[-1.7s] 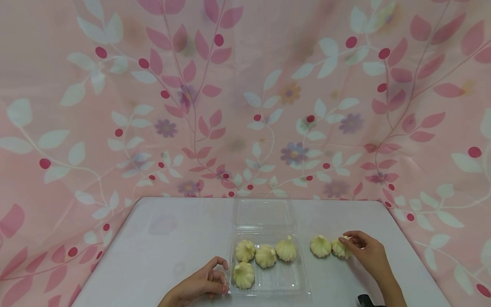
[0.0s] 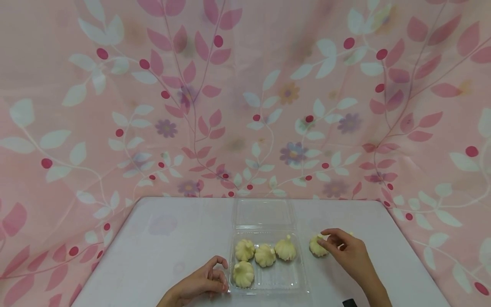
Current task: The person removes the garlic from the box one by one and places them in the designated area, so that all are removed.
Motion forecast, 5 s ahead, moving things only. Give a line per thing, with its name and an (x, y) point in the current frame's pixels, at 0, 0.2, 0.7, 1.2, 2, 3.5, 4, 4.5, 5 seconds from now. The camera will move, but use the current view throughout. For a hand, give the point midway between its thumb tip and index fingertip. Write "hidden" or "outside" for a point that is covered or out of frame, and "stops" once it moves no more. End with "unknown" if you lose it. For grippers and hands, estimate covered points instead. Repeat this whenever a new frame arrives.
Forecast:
right hand: (320, 240) (316, 241) (303, 246) (290, 250) (272, 255) (248, 268) (245, 269) (241, 271) (237, 272)

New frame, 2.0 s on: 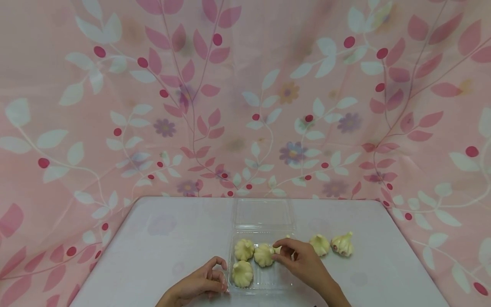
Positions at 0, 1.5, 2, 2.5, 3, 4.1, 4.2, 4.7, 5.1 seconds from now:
right hand: (271, 255) (247, 269) (244, 270) (240, 271) (236, 272) (233, 275) (233, 275) (236, 274) (239, 271)

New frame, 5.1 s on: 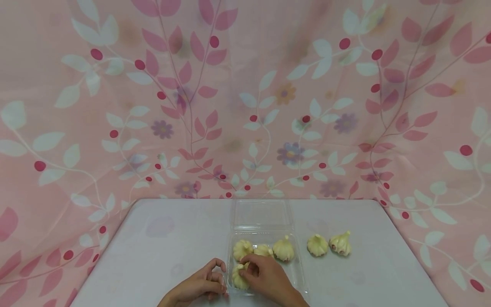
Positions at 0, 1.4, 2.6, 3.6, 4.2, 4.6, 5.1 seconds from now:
pale garlic bulb: (242, 276) (261, 262) (285, 252) (307, 244) (321, 239) (331, 236) (340, 234)
right hand: (238, 272) (259, 256) (286, 244) (310, 238) (326, 233) (337, 230) (347, 227)

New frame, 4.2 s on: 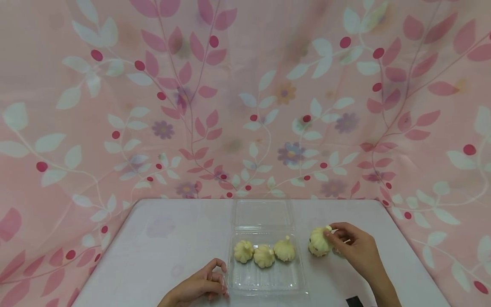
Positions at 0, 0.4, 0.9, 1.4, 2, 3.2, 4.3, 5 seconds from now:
pale garlic bulb: (321, 240) (331, 237) (341, 235) (350, 235) (360, 234) (367, 240) (365, 247) (364, 249)
right hand: (327, 233) (337, 231) (348, 228) (357, 227) (369, 228) (375, 233) (373, 239) (370, 241)

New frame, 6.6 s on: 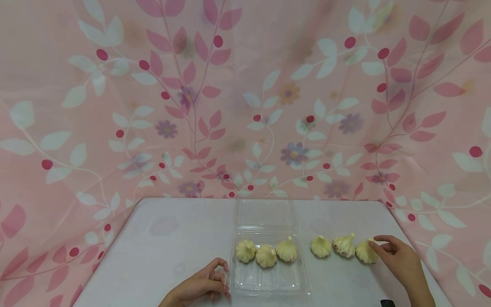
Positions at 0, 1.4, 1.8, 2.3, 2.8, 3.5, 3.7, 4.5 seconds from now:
right hand: (373, 243) (347, 235) (342, 235) (334, 235) (324, 236) (312, 238) (310, 238) (296, 242)

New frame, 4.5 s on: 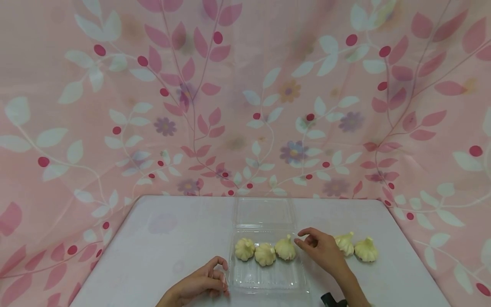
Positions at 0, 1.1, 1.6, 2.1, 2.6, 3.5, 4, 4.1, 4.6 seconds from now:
right hand: (295, 240) (289, 240) (287, 241) (285, 242) (284, 243) (285, 243) (287, 241) (287, 241) (291, 239)

